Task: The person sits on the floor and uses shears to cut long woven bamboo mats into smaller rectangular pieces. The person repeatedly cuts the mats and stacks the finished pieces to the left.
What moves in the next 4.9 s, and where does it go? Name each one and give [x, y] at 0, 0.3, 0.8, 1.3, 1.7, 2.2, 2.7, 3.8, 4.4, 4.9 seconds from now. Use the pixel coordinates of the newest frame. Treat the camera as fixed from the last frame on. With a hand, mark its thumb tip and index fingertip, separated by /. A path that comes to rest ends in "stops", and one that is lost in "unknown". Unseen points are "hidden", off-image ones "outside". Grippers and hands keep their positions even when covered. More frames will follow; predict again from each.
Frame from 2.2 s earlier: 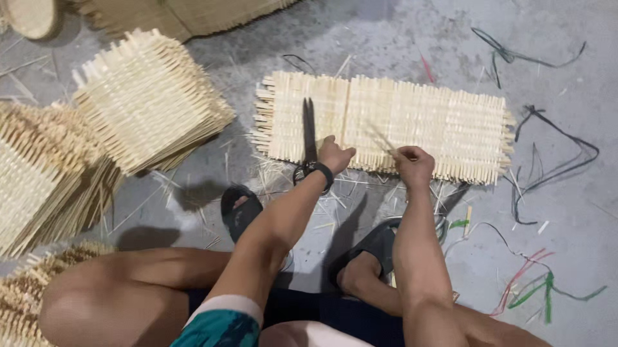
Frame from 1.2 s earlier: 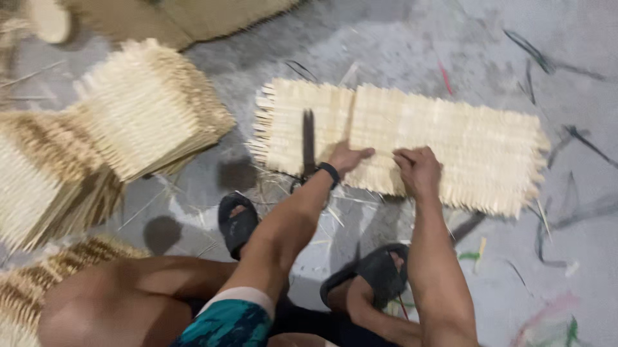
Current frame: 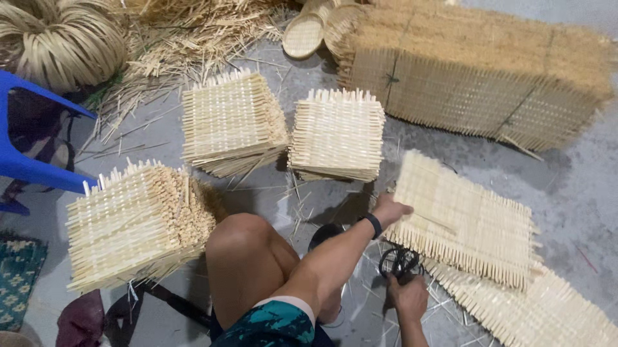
black metal shears: [400, 258] [414, 264] [431, 327] [436, 299] [415, 285] [413, 283] [419, 281] [443, 281] [454, 280] [450, 272]
thin bamboo measuring strip: [433, 222] [490, 233] [448, 232] [465, 234] [457, 237] [470, 244] [442, 234] [395, 264] stops
medium-length woven bamboo mat: [464, 220] [509, 219] [467, 244] [475, 243] [468, 241] [469, 242] [471, 242] [486, 247] stops
left hand: [413, 209]/[409, 200] [465, 215]/[464, 207] [416, 214]/[417, 208] [425, 212]/[422, 208] [417, 213]/[414, 208] [423, 230]/[433, 218] [405, 236]/[405, 231] [458, 250]/[453, 248] stops
right hand: [391, 273]/[411, 278] [405, 281]/[418, 283] outside [441, 306]/[420, 313] [413, 297]/[406, 307] [404, 299]/[402, 309] [409, 295]/[406, 304] [436, 294]/[430, 302] [443, 294]/[433, 304] [440, 286]/[431, 293]

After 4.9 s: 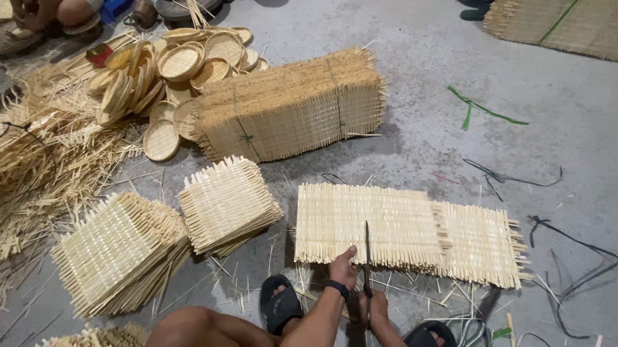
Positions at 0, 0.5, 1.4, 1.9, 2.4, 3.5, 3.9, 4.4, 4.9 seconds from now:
black metal shears: [368, 265] [367, 262] [362, 264] [363, 263] [365, 260] [357, 260] [359, 253] stops
medium-length woven bamboo mat: [369, 227] [369, 229] [371, 229] [370, 233] [376, 231] [374, 237] [375, 237] stops
left hand: [354, 246]/[353, 249] [353, 250]/[353, 249] [348, 256]/[347, 258] [349, 259]/[345, 257] [349, 257]/[346, 258] [344, 266]/[341, 265] stops
right hand: [361, 284]/[361, 295] [358, 277]/[362, 288] [359, 282]/[360, 289] [358, 279]/[360, 283] [360, 281]/[359, 284] [362, 279]/[359, 282] [359, 271]/[358, 272] [358, 267]/[357, 271] [364, 268]/[359, 268]

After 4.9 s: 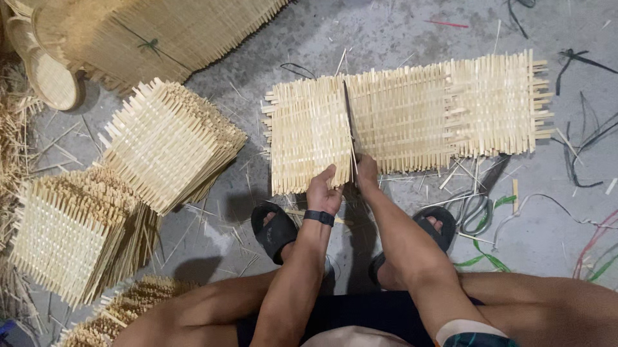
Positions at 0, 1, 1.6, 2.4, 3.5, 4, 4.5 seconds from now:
black metal shears: [351, 133] [346, 134] [337, 138] [322, 176] stops
medium-length woven bamboo mat: [367, 125] [378, 126] [389, 130] [411, 133] [292, 75] hidden hidden
square woven bamboo piece: hidden hidden [305, 140] [414, 137] [259, 92] [152, 158] [135, 169]
left hand: [331, 168]/[332, 164] [325, 165]/[326, 161] [319, 161]/[321, 159] [379, 198]/[377, 194] [259, 141]/[255, 140] [182, 164]/[188, 163] [225, 146]/[248, 146]
right hand: [356, 156]/[352, 157] [343, 151]/[347, 156] [329, 167]/[333, 165] [451, 144]/[451, 140] [494, 92]/[488, 91] [387, 139]/[387, 140] [319, 210]/[331, 189]

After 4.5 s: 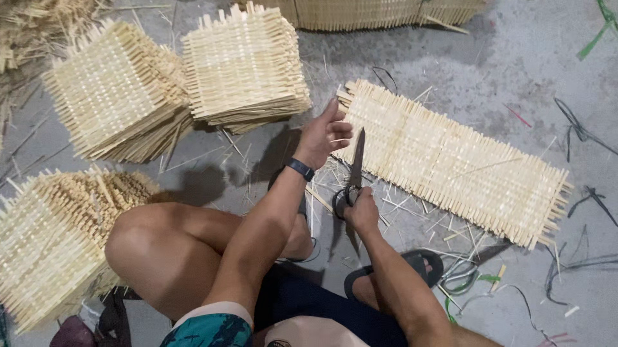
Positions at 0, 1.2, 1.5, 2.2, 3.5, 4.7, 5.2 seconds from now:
black metal shears: [354, 176] [363, 224] [363, 224] [363, 224] [373, 232] [379, 217] [379, 217]
thin bamboo measuring strip: [320, 200] [320, 200] [320, 200] [320, 200] [320, 200] [371, 152] [383, 158]
long woven bamboo mat: [454, 164] [441, 154] [436, 150] [470, 141] [448, 169] [443, 154] [447, 156]
left hand: [327, 104]/[336, 118] [360, 143]/[348, 139] [390, 146]/[384, 138] [364, 143]/[361, 145] [362, 156]/[361, 153] [365, 153]/[363, 153] [368, 152]/[358, 155]
right hand: [344, 206]/[363, 194] [401, 202]/[400, 208] [416, 193]/[396, 198] [468, 189]/[470, 182] [376, 238]/[380, 229] [387, 160]/[387, 159] [394, 185]/[403, 188]

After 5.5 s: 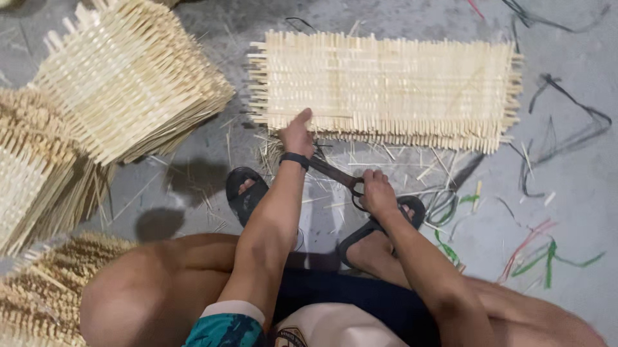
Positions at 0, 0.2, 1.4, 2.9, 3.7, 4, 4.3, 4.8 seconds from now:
black metal shears: [343, 179] [347, 184] [339, 160] [331, 132] [338, 112] [335, 117] [333, 104] [323, 137]
thin bamboo measuring strip: [328, 117] [341, 104] [312, 133] hidden hidden hidden hidden hidden
long woven bamboo mat: [386, 85] [381, 78] [381, 102] [376, 98] [378, 100] [381, 99] [382, 100] [423, 102]
left hand: [309, 111]/[306, 111] [316, 102]/[314, 99] [288, 131]/[283, 127] [311, 135]/[312, 134] [315, 136]/[317, 132] [314, 135]/[314, 132] [311, 135]/[312, 131] [313, 115]/[315, 114]
right hand: [364, 197]/[367, 178] [370, 203]/[372, 186] [332, 174]/[329, 190] [328, 156]/[332, 161] [336, 134]/[337, 145] [332, 141]/[336, 145] [332, 125]/[335, 134] [313, 170]/[327, 165]

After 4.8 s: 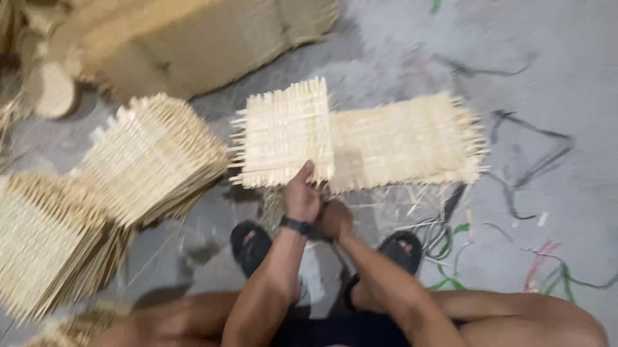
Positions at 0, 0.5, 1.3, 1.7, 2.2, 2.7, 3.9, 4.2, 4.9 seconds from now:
black metal shears: [324, 185] [314, 217] [314, 217] [314, 217] [314, 217] [314, 217] [314, 217] [314, 217] [336, 217]
thin bamboo measuring strip: hidden [297, 142] [293, 124] [209, 117] [296, 135] [361, 149] [367, 169] [342, 140] [294, 168]
long woven bamboo mat: [401, 143] [401, 143] [401, 143] [401, 143] [401, 143] [401, 143] [398, 146] [353, 116] [317, 148]
square woven bamboo piece with long fringe: [283, 135] [316, 108] [151, 150] [127, 161] [135, 160] stops
left hand: [309, 165]/[312, 164] [321, 168]/[320, 172] [139, 209]/[125, 188] [107, 206]/[85, 195] [137, 180]/[116, 165] [333, 183]/[312, 169] [347, 169]/[343, 165] [311, 143]/[304, 137] [271, 171]/[268, 163]
right hand: [318, 215]/[331, 210] [334, 180]/[344, 167] [256, 172]/[255, 165] [203, 166]/[210, 167] [270, 117]/[274, 129] [384, 164]/[384, 160] [402, 151]/[404, 153] [444, 160]/[437, 166] [354, 237]/[357, 223]

